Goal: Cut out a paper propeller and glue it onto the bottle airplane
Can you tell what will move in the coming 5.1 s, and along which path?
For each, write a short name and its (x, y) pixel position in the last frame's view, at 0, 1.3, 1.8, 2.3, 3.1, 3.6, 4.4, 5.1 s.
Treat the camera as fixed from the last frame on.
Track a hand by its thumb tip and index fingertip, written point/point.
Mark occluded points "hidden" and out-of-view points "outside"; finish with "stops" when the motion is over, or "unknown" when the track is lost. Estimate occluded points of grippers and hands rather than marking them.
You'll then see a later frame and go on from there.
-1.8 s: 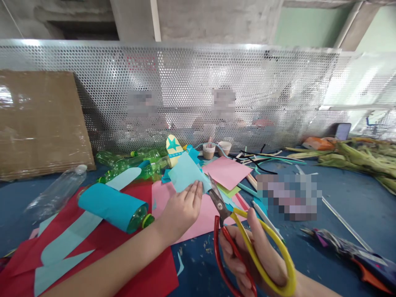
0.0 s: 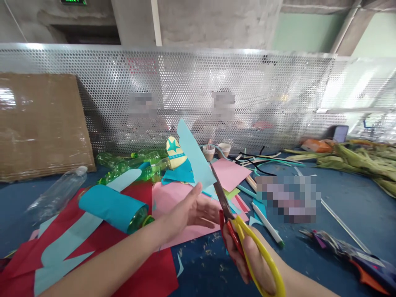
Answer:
scissors with red and yellow handles: (234, 224) hidden (250, 226) (253, 225) (252, 225) (252, 225) (249, 225) (241, 224)
light blue paper sheet: (196, 158) (200, 146) (203, 152) (202, 148) (201, 149) (200, 149) (204, 147) (198, 151)
left hand: (205, 182)/(223, 216) (214, 180)/(206, 174) (222, 186)/(212, 176) (226, 187)/(212, 178) (225, 186)/(210, 177) (223, 186)/(210, 177) (216, 178)/(206, 162) (207, 180)/(198, 165)

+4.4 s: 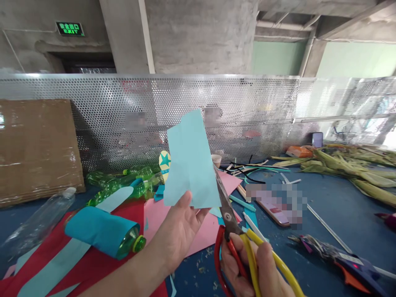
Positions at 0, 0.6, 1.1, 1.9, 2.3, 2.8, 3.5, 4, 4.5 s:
light blue paper sheet: (191, 163) (187, 166) (195, 173) (195, 175) (195, 175) (195, 175) (195, 176) (193, 177) (197, 178)
left hand: (202, 193)/(194, 177) (196, 194)/(188, 180) (205, 200)/(195, 186) (204, 204)/(194, 188) (204, 204)/(195, 190) (204, 203)/(195, 190) (204, 203)/(194, 188) (204, 203)/(194, 188) (208, 203)/(196, 187)
right hand: (256, 237)/(230, 273) (243, 244)/(213, 261) (246, 233)/(222, 259) (259, 230)/(225, 261) (257, 225)/(226, 260) (262, 228)/(230, 263) (254, 225)/(228, 263) (256, 224)/(228, 261) (258, 222)/(223, 252)

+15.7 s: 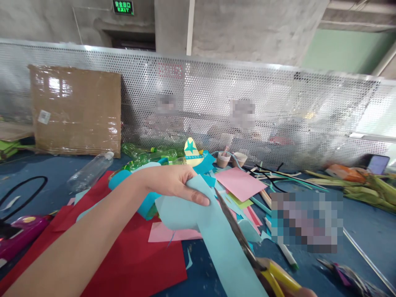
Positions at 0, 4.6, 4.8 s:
light blue paper sheet: (195, 213) (214, 218) (214, 218)
left hand: (206, 207)/(212, 215) (231, 209)/(203, 208) (232, 213)/(199, 198)

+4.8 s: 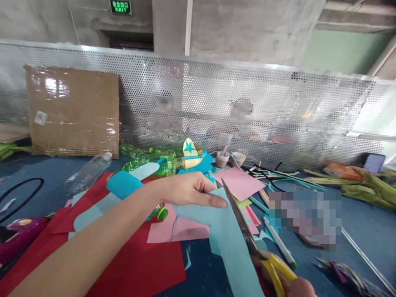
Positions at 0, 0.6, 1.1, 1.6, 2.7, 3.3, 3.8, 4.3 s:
light blue paper sheet: (212, 218) (212, 216) (203, 198) (183, 182) (176, 184) stops
light blue paper strip: hidden hidden hidden hidden hidden (227, 270) (231, 271) (235, 281)
teal pen: (259, 205) (259, 205) hidden hidden (261, 202) (270, 195) (260, 203) (252, 198)
white marker with green cap: (280, 242) (280, 242) (280, 242) (280, 242) (280, 242) (280, 242) (280, 242) (288, 241)
left hand: (230, 213)/(197, 198) (231, 211)/(195, 193) (202, 160)/(195, 170) (176, 154)/(175, 159) unknown

